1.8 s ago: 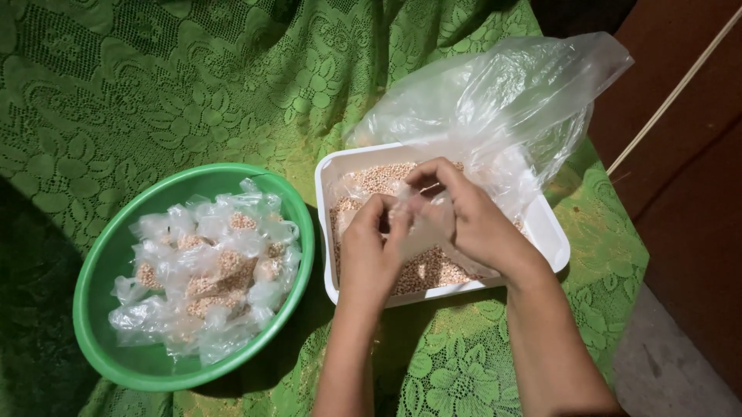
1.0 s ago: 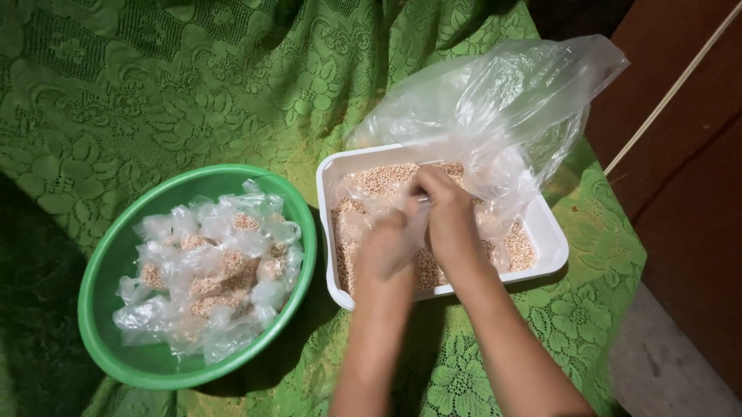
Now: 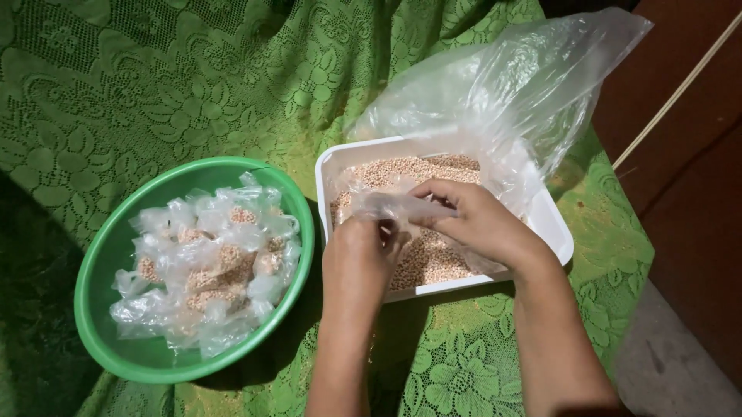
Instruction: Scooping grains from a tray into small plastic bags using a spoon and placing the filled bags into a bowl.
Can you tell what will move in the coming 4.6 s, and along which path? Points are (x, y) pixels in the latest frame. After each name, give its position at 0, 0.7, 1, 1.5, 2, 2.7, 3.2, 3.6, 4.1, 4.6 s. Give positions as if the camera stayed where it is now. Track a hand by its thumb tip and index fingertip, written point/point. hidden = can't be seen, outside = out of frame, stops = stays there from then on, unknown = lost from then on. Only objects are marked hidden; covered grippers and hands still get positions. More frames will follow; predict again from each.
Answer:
small clear plastic bag: (400, 208) (406, 208) (405, 197) (403, 192) (412, 183) (411, 183) (413, 185) (534, 173) (732, 272) hidden
left hand: (409, 236)/(394, 239) (406, 225)/(400, 221) (411, 222)/(403, 219) (406, 208)/(399, 209) (404, 206)/(400, 196) (409, 202)/(405, 196) (410, 201)/(402, 189) (400, 207)/(393, 192) (395, 212)/(385, 195) (399, 226)/(390, 204)
right hand: (418, 223)/(402, 211) (413, 238)/(416, 217) (423, 228)/(413, 215) (419, 227)/(405, 209) (425, 205)/(411, 190) (413, 211)/(418, 200) (433, 200)/(420, 186) (556, 159)/(548, 165) (708, 272)/(701, 295) unknown

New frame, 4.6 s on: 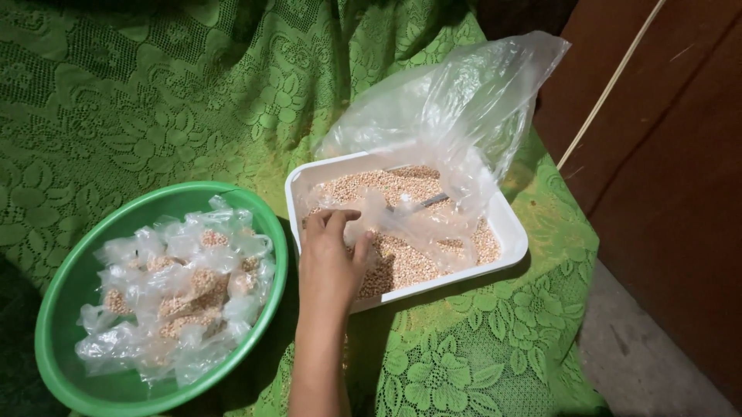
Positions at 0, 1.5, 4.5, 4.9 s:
small clear plastic bag: (373, 215) (374, 221) (315, 212) (320, 206)
left hand: (367, 238)/(357, 218) (337, 203)/(334, 208) (307, 212)/(304, 202) (295, 208)/(310, 210)

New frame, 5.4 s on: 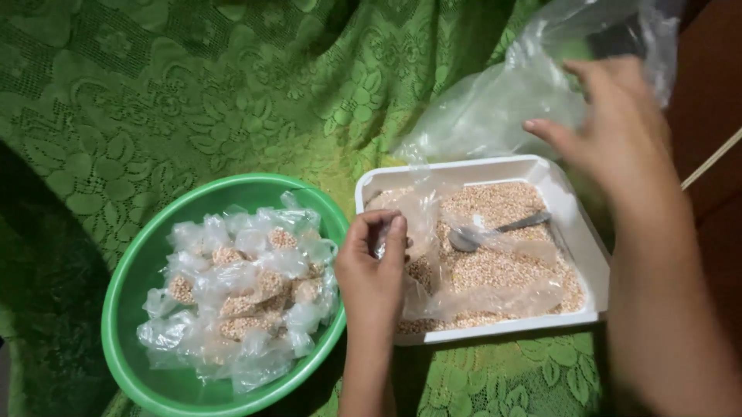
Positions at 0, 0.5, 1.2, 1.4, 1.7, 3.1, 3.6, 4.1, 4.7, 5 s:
metal spoon: (496, 229) (496, 229) (496, 229) (496, 229) (496, 229) (486, 236) (509, 261) (532, 243) (590, 226) (562, 227)
large clear plastic bag: (539, 87) (564, 104) stops
small clear plastic bag: (400, 226) (416, 222) (396, 222) (432, 231) (455, 227) (410, 251) (416, 249) (418, 251) (423, 255) (438, 254)
left hand: (401, 223)/(401, 220) (419, 222)/(421, 215) (296, 215)/(252, 214) (428, 226)/(390, 185) (422, 225)/(418, 216) (435, 232)/(424, 232) (439, 232)/(429, 228) (429, 237)/(424, 245) (439, 256)/(436, 266) (436, 247)/(434, 248)
right hand: (526, 128)/(558, 73) (439, 236)/(445, 190) (512, 197)/(507, 208) (491, 203)/(485, 223) (499, 221)/(498, 215) (499, 237)/(488, 224) (521, 270)/(518, 276) (559, 243)/(551, 235) (612, 189)/(582, 200) (583, 185)/(553, 200)

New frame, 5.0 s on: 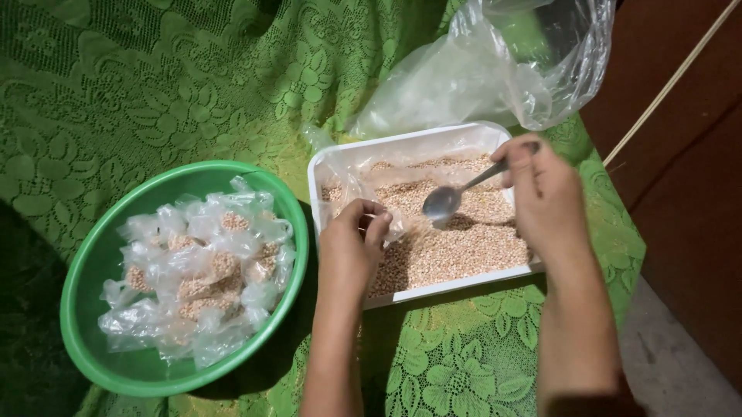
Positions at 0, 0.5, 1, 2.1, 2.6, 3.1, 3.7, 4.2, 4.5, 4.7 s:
metal spoon: (475, 182) (459, 209) (501, 191) (466, 194) (490, 189) (470, 186) (460, 217) (467, 208) (499, 196) (493, 195)
left hand: (389, 218)/(388, 220) (383, 193)/(402, 235) (389, 200)/(401, 246) (359, 188)/(397, 222) (368, 193)/(395, 232) (374, 199)/(403, 238) (355, 180)/(403, 214) (358, 185)/(403, 221) (371, 193)/(395, 240) (377, 196)/(389, 251)
right hand: (518, 145)/(495, 163) (497, 179)/(476, 181) (552, 159)/(522, 169) (501, 166)/(485, 178) (536, 160)/(509, 172) (517, 146)/(490, 169) (494, 173)/(476, 189) (507, 170)/(489, 180) (538, 165)/(518, 175) (531, 164)/(511, 175)

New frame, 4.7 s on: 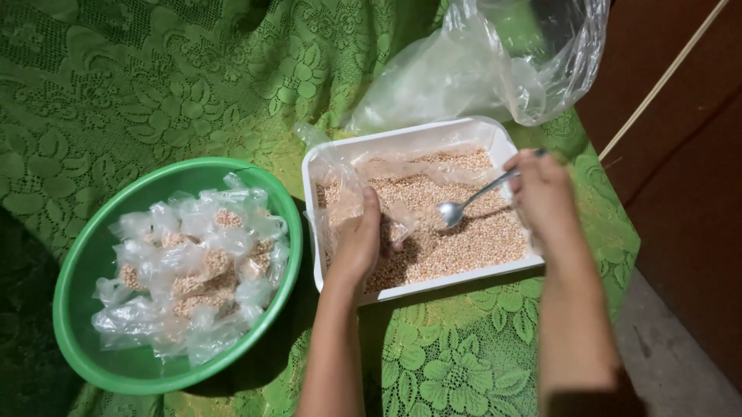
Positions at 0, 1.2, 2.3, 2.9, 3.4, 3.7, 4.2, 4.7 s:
metal spoon: (487, 189) (473, 197) hidden (444, 210) stops
small clear plastic bag: (394, 225) (394, 205) (433, 215) (423, 188) (406, 219) (388, 199) (414, 199) (238, 193)
left hand: (371, 191)/(384, 246) (389, 185)/(400, 175) (460, 240)/(443, 190) (384, 203)/(379, 197) (420, 207)/(412, 198) (385, 185)/(378, 177) (428, 208)/(424, 210) (257, 179)/(247, 188)
right hand: (524, 158)/(505, 169) (504, 185)/(516, 175) (436, 181)/(441, 174) (530, 159)/(529, 135) (418, 180)/(413, 169) (397, 218)/(406, 195) (429, 186)/(423, 180) (462, 190)/(466, 185)

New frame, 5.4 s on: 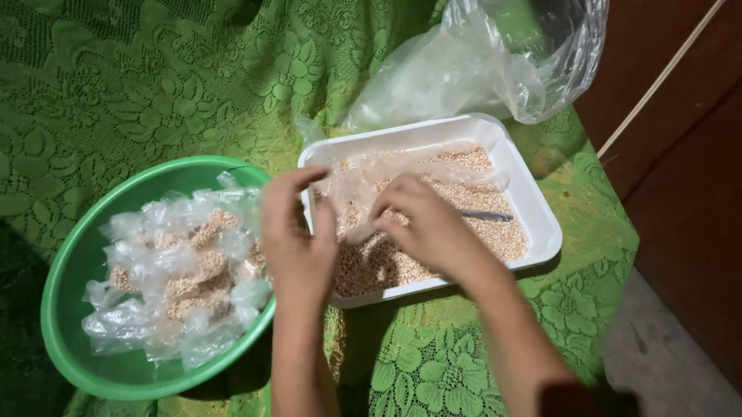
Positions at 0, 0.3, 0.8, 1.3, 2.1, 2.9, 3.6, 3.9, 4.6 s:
metal spoon: (478, 214) (478, 214) (478, 214) (478, 214) (462, 206) (519, 187) (490, 186) (518, 170) (518, 169)
small clear plastic bag: (354, 214) (431, 183) (435, 173) (405, 180) (367, 222) (361, 234) (386, 234) (400, 230) (396, 223)
left hand: (326, 196)/(328, 170) (425, 216)/(424, 190) (365, 192)/(358, 207) (400, 195)/(395, 192) (363, 187)/(357, 181) (355, 184)/(367, 195) (374, 187)/(396, 233) (388, 192)/(385, 245) (408, 208)/(410, 215)
right hand: (383, 225)/(373, 217) (450, 149)/(461, 143) (519, 127)/(518, 133) (461, 210)/(457, 191) (489, 208)/(484, 210) (548, 149)/(532, 168) (523, 153)/(502, 170) (573, 129)/(551, 150) (575, 135)/(553, 147)

